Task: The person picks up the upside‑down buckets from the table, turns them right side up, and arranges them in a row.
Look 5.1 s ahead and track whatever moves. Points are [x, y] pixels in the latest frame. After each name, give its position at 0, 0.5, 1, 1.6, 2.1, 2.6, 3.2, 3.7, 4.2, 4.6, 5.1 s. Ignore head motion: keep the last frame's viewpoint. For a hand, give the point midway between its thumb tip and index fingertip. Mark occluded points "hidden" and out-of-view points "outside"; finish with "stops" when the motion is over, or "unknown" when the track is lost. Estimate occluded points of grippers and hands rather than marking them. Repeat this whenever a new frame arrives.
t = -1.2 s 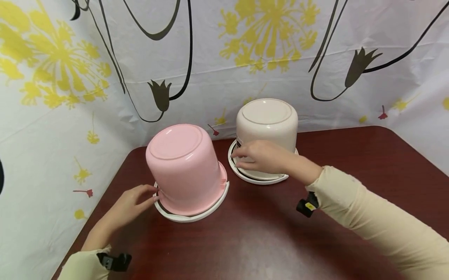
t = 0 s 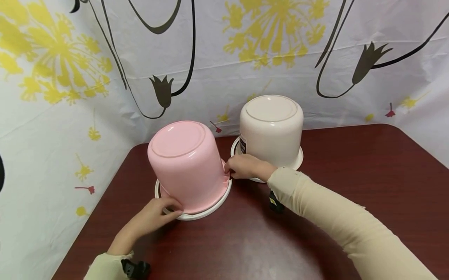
pink plastic bucket: [188, 167] [188, 167] [188, 167] [188, 165] [188, 161] [185, 155] [179, 144] [177, 143] [180, 146] [185, 150] [188, 154]
left hand: [186, 212] [186, 216] [186, 216] [186, 216] [185, 211] [179, 203] [173, 192] [169, 181] [167, 171] [164, 165] [153, 158]
right hand: [236, 175] [235, 176] [236, 177] [234, 176] [232, 173] [231, 169] [227, 157] [229, 145] [228, 134] [227, 125] [227, 124]

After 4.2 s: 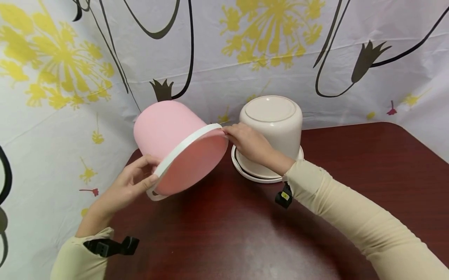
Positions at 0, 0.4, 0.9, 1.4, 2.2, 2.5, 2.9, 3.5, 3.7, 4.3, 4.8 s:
pink plastic bucket: [180, 148] [184, 152] [187, 155] [186, 152] [176, 142] [175, 139] [175, 139] [178, 143] [178, 144] [179, 148] [178, 148]
left hand: [166, 172] [163, 166] [153, 159] [146, 152] [133, 147] [130, 142] [128, 135] [132, 136] [133, 135] [135, 137] [136, 138]
right hand: [227, 135] [225, 126] [225, 125] [226, 126] [227, 133] [226, 132] [224, 125] [220, 121] [219, 120] stops

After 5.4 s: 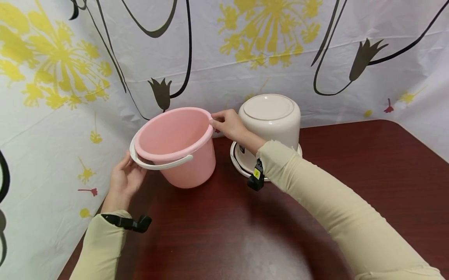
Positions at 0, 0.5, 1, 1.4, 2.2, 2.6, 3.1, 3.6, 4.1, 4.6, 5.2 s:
left hand: [137, 149] [150, 161] [154, 164] [154, 166] [172, 184] [200, 183] [230, 165] [245, 159] [254, 161] [254, 172] [253, 175]
right hand: [214, 118] [214, 119] [214, 118] [215, 118] [251, 152] [280, 153] [299, 151] [305, 152] stops

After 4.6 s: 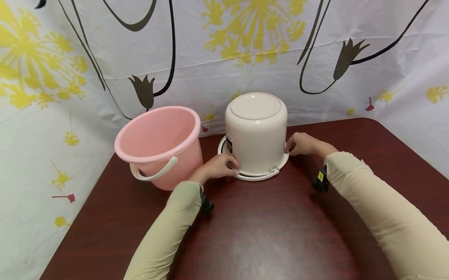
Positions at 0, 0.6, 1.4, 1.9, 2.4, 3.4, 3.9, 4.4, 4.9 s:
cream plastic bucket: [255, 135] [256, 135] [259, 131] [261, 127] [262, 123] [266, 120] [270, 132] [277, 139] [273, 135]
left hand: [242, 171] [241, 175] [244, 170] [247, 166] [251, 161] [258, 146] [249, 146] [240, 139] [229, 132]
right hand: [293, 153] [291, 154] [293, 153] [296, 151] [302, 146] [321, 115] [319, 103] [315, 101] [314, 104]

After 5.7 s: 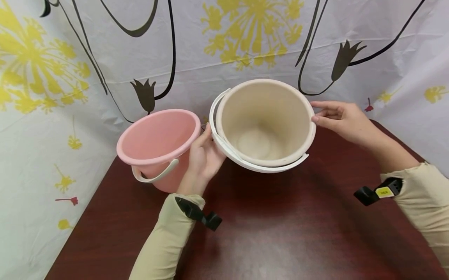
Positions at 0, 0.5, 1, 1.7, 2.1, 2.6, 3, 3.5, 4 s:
cream plastic bucket: [265, 127] [263, 135] [264, 140] stops
left hand: [218, 121] [218, 124] [221, 128] [223, 126] [222, 130] [222, 139] [225, 147] [229, 149] [228, 151]

